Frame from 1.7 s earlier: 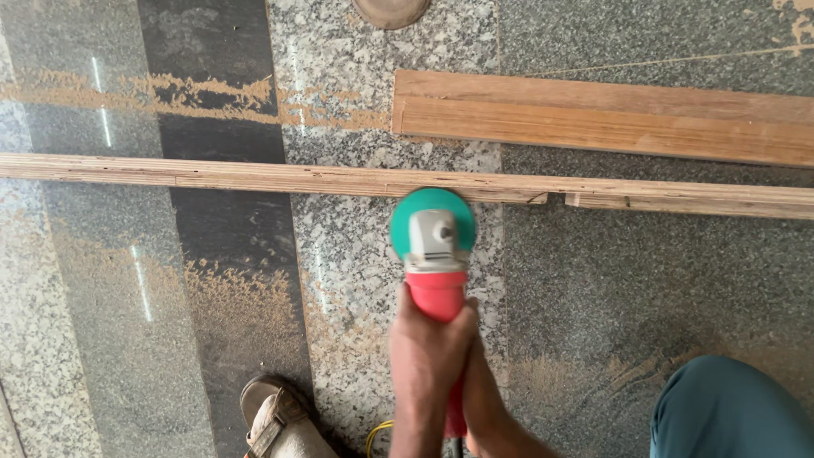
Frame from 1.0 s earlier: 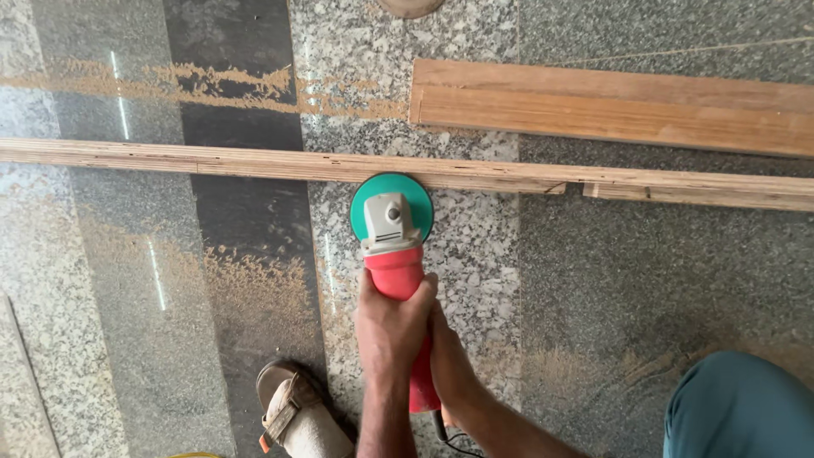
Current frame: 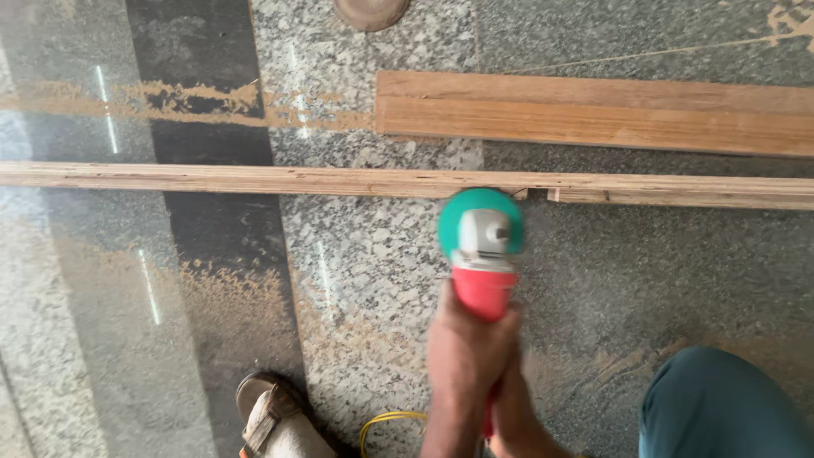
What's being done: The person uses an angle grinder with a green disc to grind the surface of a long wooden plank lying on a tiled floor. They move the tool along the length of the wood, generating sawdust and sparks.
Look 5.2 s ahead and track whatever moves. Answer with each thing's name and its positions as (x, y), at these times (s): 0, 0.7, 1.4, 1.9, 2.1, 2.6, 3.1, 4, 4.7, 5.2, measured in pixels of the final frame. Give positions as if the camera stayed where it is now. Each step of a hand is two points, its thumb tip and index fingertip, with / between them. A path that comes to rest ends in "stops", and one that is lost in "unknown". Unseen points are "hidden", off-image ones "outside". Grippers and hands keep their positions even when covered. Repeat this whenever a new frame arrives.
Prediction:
red angle grinder with green disc: (483, 279) (362, 266) (395, 270) (412, 275) (358, 270) (379, 271) (394, 263) (204, 250) (297, 255) (360, 266)
left hand: (513, 305)/(470, 292) (387, 288)/(359, 279) (410, 295)/(379, 285) (424, 303)/(393, 291) (384, 291)/(354, 280) (401, 294)/(370, 281) (408, 289)/(377, 277) (227, 264)/(211, 260) (308, 278)/(286, 269) (382, 290)/(350, 277)
right hand: (508, 335)/(465, 329) (404, 314)/(369, 318) (422, 321)/(383, 330) (431, 322)/(390, 333) (404, 317)/(364, 331) (411, 318)/(370, 335) (421, 314)/(379, 331) (256, 286)/(229, 321) (336, 306)/(308, 321) (404, 318)/(371, 321)

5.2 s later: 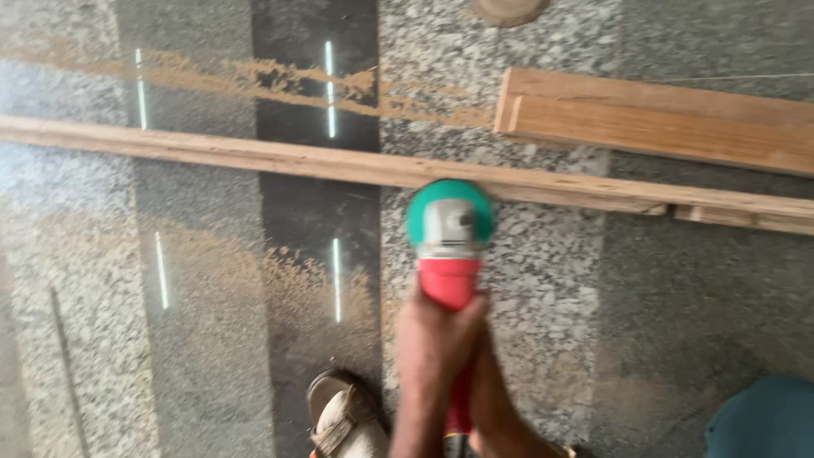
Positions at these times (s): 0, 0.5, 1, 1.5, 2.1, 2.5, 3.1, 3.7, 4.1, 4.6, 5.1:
red angle grinder with green disc: (449, 268) (500, 283) (614, 326) (308, 319) (243, 282) (279, 296) (320, 262) (374, 249) (303, 237) (370, 243) (312, 230)
left hand: (484, 297)/(444, 278) (544, 311)/(497, 299) (652, 368)/(595, 334) (347, 323)/(334, 316) (280, 280)/(254, 272) (314, 280)/(271, 255) (348, 265)/(325, 255) (371, 245)/(350, 233) (315, 224)/(294, 222) (363, 238)/(342, 224) (304, 217)/(286, 215)
right hand: (489, 328)/(445, 326) (534, 338)/(486, 328) (607, 365)/(573, 350) (450, 281)/(458, 256) (488, 249)/(478, 211) (483, 245)/(473, 208) (409, 260)/(414, 252) (369, 273)/(345, 274) (349, 262)/(319, 264) (390, 274)/(362, 273) (354, 265)/(326, 263)

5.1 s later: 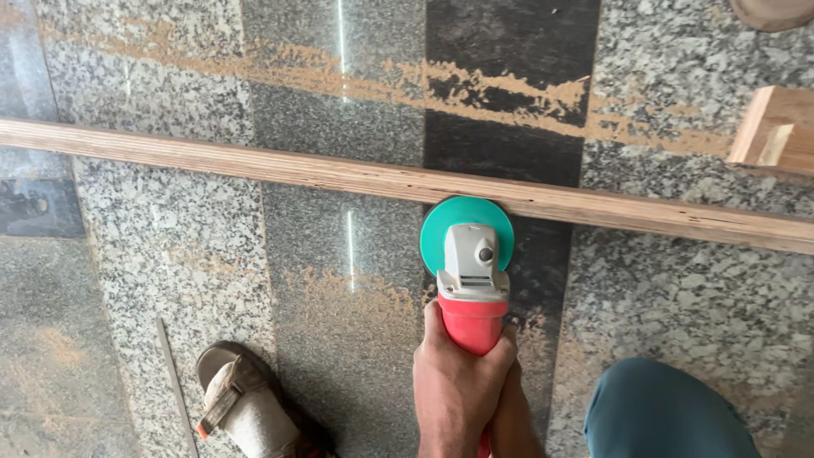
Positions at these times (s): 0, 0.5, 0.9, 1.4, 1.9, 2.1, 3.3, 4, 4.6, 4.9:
red angle grinder with green disc: (473, 309) (404, 294) (333, 277) (381, 286) (469, 298) (439, 299) (431, 292) (499, 305) (525, 313) (490, 302)
left hand: (509, 328)/(463, 309) (434, 310)/(398, 297) (365, 292)/(335, 280) (413, 305)/(376, 291) (495, 329)/(450, 306) (479, 324)/(436, 308) (471, 317)/(426, 302) (549, 332)/(497, 309) (561, 345)/(512, 317) (512, 331)/(468, 310)
right hand: (513, 341)/(467, 330) (450, 322)/(399, 324) (390, 312)/(352, 327) (428, 321)/(376, 319) (498, 340)/(459, 327) (484, 333)/(427, 333) (477, 330)/(423, 334) (549, 340)/(495, 330) (543, 336)/(498, 324) (514, 333)/(476, 321)

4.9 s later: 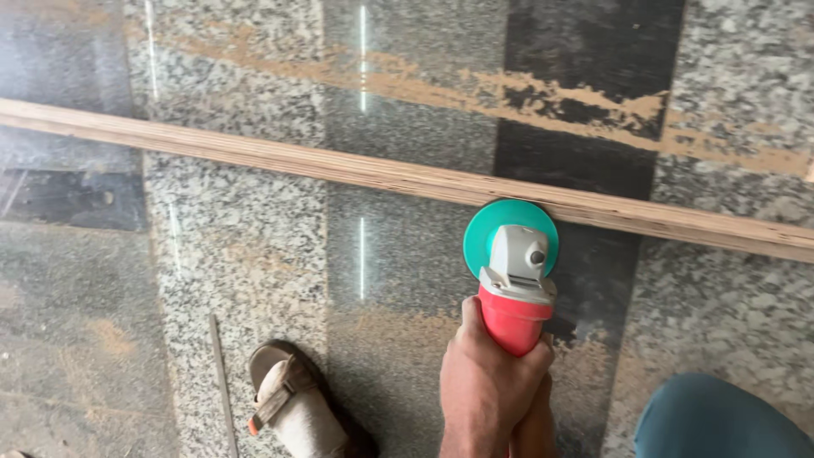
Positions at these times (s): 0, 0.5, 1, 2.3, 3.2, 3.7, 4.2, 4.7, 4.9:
red angle grinder with green disc: (515, 308) (383, 277) (278, 252) (333, 267) (484, 297) (406, 292) (521, 309) (359, 266) (297, 272)
left hand: (541, 336)/(496, 314) (409, 299)/(378, 287) (314, 266)/(293, 259) (369, 288)/(341, 277) (487, 332)/(449, 306) (435, 318)/(401, 297) (533, 351)/(488, 320) (371, 293)/(342, 277) (329, 281)/(307, 264)
right hand: (538, 340)/(498, 327) (430, 308)/(386, 316) (339, 288)/(304, 318) (387, 307)/(349, 316) (473, 331)/(460, 320) (449, 322)/(408, 314) (490, 321)/(482, 310) (405, 309)/(397, 297) (414, 318)/(444, 259)

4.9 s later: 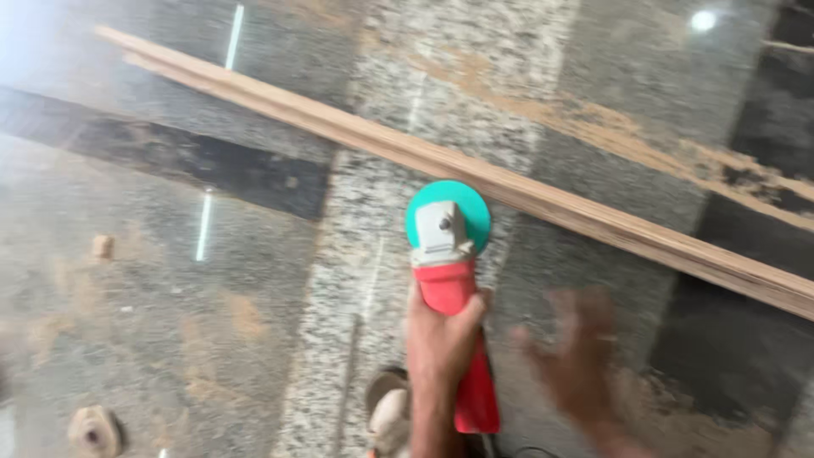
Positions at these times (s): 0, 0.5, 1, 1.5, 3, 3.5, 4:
red angle grinder with green disc: (445, 274) (379, 287) (430, 332) (536, 328) (477, 293) (492, 295) (483, 294)
left hand: (481, 290)/(450, 269) (421, 314)/(383, 294) (471, 351)/(432, 326) (566, 353)/(521, 325) (506, 310)/(472, 289) (519, 314)/(481, 295) (516, 311)/(481, 292)
right hand: (520, 346)/(559, 296) (558, 359)/(601, 288) (538, 365)/(577, 299) (557, 362)/(520, 346) (506, 334)/(461, 322) (520, 338)/(474, 320) (514, 339)/(468, 321)

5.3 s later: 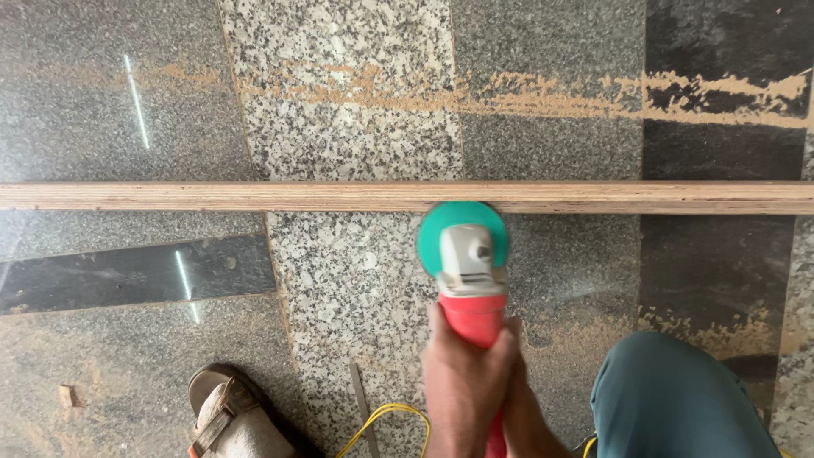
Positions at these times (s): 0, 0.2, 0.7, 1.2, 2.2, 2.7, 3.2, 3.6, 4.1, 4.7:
red angle grinder with green disc: (472, 304) (528, 310) (453, 296) (350, 294) (294, 292) (368, 297) (312, 292) (392, 298) (405, 300) (392, 300)
left hand: (510, 323)/(463, 310) (555, 339)/(501, 321) (482, 320)/(437, 317) (381, 312)/(351, 304) (328, 306)/(303, 298) (394, 321)/(364, 306) (347, 306)/(318, 295) (416, 322)/(382, 310) (430, 329)/(394, 311) (421, 319)/(385, 310)
right hand: (516, 340)/(467, 336) (549, 328)/(498, 322) (494, 336)/(449, 336) (397, 324)/(351, 337) (349, 320)/(311, 336) (407, 331)/(360, 344) (370, 325)/(330, 338) (428, 332)/(376, 349) (439, 331)/(386, 334) (437, 335)/(388, 335)

